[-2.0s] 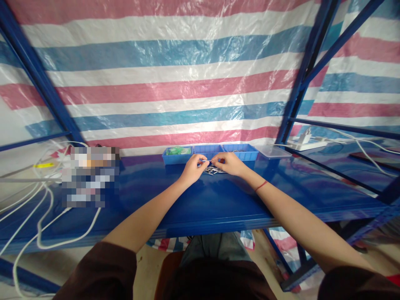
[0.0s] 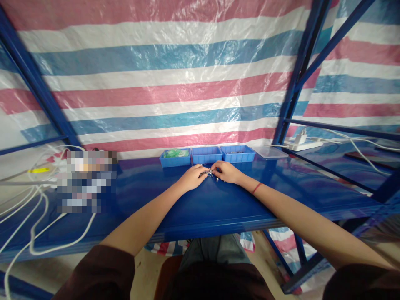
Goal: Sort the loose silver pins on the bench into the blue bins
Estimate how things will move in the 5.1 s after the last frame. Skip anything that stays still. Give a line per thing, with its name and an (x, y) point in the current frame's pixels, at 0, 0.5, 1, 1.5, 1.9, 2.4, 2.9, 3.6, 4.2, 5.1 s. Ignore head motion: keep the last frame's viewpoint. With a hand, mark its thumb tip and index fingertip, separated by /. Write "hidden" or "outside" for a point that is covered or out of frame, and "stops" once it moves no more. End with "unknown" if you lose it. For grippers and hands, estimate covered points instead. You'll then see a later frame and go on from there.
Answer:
silver pin: (211, 171) (208, 168) (207, 166) (208, 166) (208, 162) (237, 143) hidden hidden hidden hidden
silver pin: hidden hidden hidden hidden hidden (227, 179) (226, 177) (227, 174) (223, 169) (211, 167)
left hand: (207, 174)/(210, 172) (206, 171)/(207, 169) (206, 166)/(206, 167) (206, 166)/(207, 166) (205, 165)/(205, 165) (208, 172)/(210, 170) (211, 179)/(214, 176) (211, 178)/(214, 177) (212, 179)/(214, 177) (213, 171)/(214, 172)
right hand: (214, 172)/(211, 172) (213, 168)/(209, 168) (210, 170)/(206, 170) (210, 170)/(205, 168) (213, 163)/(210, 163) (239, 143)/(238, 143) (223, 176)/(232, 180) (231, 179)/(229, 177) (227, 174)/(224, 174) (212, 167)/(212, 168)

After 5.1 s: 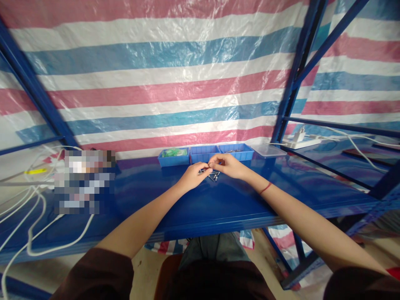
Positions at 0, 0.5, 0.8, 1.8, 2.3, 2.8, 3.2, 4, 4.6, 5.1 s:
silver pin: (209, 166) (210, 164) (231, 150) hidden hidden hidden hidden hidden hidden hidden
left hand: (211, 170)/(212, 171) (209, 167)/(208, 164) (211, 176)/(214, 169) (210, 170)/(209, 172) (210, 168)/(210, 172) (207, 166)/(207, 164) (208, 166)/(207, 161) (211, 178)/(215, 178) (208, 174)/(211, 171) (209, 169)/(211, 171)
right hand: (209, 166)/(210, 167) (213, 164)/(212, 166) (230, 146)/(230, 152) (210, 167)/(209, 166) (209, 164)/(210, 164) (210, 164)/(209, 164) (211, 163)/(211, 165) (214, 177)/(209, 176) (214, 170)/(212, 172) (209, 164)/(210, 167)

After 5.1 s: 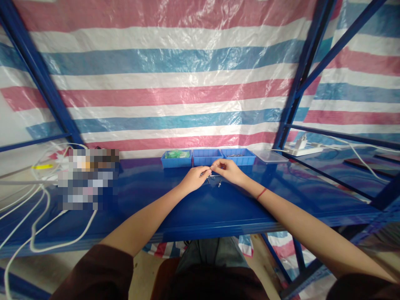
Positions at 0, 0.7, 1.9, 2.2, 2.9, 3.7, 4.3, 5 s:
silver pin: hidden hidden (210, 171) (210, 168) (211, 167) (232, 156) hidden hidden
silver pin: hidden hidden hidden hidden hidden hidden (217, 182) (213, 170)
left hand: (212, 172)/(214, 174) (210, 169)/(209, 170) (208, 170)/(210, 172) (209, 169)/(211, 171) (208, 169)/(208, 168) (217, 184)/(221, 182) (214, 181)/(214, 183) (212, 172)/(214, 172)
right hand: (212, 167)/(213, 170) (212, 169)/(212, 171) (211, 174)/(210, 173) (211, 168)/(211, 169) (212, 168)/(212, 169) (235, 149)/(234, 158) (220, 164)/(221, 171) (213, 170)/(213, 171)

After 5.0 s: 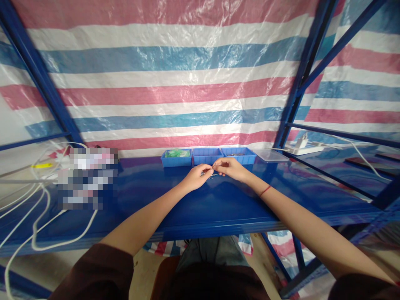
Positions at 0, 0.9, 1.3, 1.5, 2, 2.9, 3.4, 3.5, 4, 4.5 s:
silver pin: (213, 169) (212, 167) (212, 158) (228, 150) hidden hidden hidden hidden hidden hidden
silver pin: hidden hidden hidden hidden hidden (210, 167) (215, 156) (223, 152) hidden hidden
left hand: (213, 171)/(214, 171) (209, 168)/(207, 168) (213, 173)/(210, 163) (210, 175)/(211, 171) (207, 176)/(208, 178) (212, 171)/(212, 171) (208, 168)/(207, 160) (207, 171)/(208, 165) (208, 176)/(208, 178) (206, 170)/(208, 172)
right hand: (214, 169)/(214, 170) (218, 170)/(217, 171) (213, 166)/(214, 167) (226, 152)/(230, 157) (217, 162)/(220, 168) (211, 168)/(211, 169) (217, 160)/(218, 164) (224, 154)/(226, 160) (227, 152)/(225, 161) (212, 170)/(211, 170)

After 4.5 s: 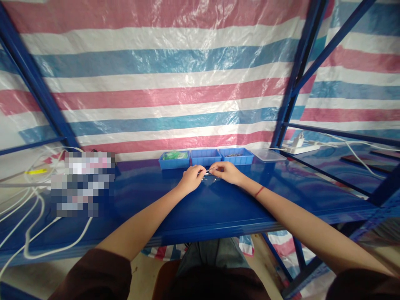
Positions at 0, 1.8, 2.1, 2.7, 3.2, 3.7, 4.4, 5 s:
silver pin: hidden (210, 175) (210, 175) (210, 175) (209, 170) (207, 170) (223, 151) hidden
right hand: (209, 172)/(209, 172) (229, 153)/(228, 158) (215, 176)/(212, 174) (214, 178)/(213, 179) (209, 172)/(210, 172) (209, 173)/(208, 172) (224, 153)/(225, 161) (212, 175)/(210, 174)

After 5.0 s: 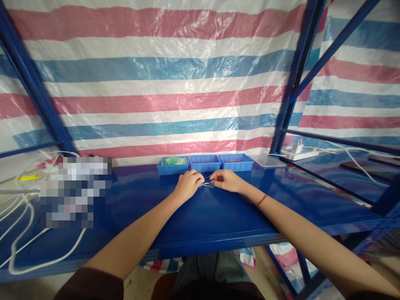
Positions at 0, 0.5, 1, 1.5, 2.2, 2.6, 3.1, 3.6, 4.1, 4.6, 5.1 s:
silver pin: (209, 181) (206, 177) (209, 173) (207, 174) (234, 154) hidden hidden hidden hidden hidden hidden
silver pin: hidden hidden hidden hidden (208, 187) (208, 187) (207, 179) (209, 175) (208, 174) (209, 176) (231, 162)
left hand: (203, 179)/(204, 181) (207, 175)/(206, 174) (208, 178)/(209, 176) (208, 177)/(206, 179) (205, 186)/(204, 183) (204, 184)/(204, 186) (204, 177)/(204, 180) (208, 179)/(210, 180) (207, 177)/(207, 177) (206, 174)/(206, 172) (204, 183)/(204, 182)
right hand: (212, 182)/(210, 181) (206, 179)/(207, 183) (208, 175)/(209, 176) (208, 177)/(206, 176) (233, 156)/(235, 163) (222, 166)/(225, 174) (208, 180)/(208, 181) (208, 177)/(211, 179) (209, 177)/(209, 176) (213, 172)/(212, 174) (235, 155)/(234, 162)

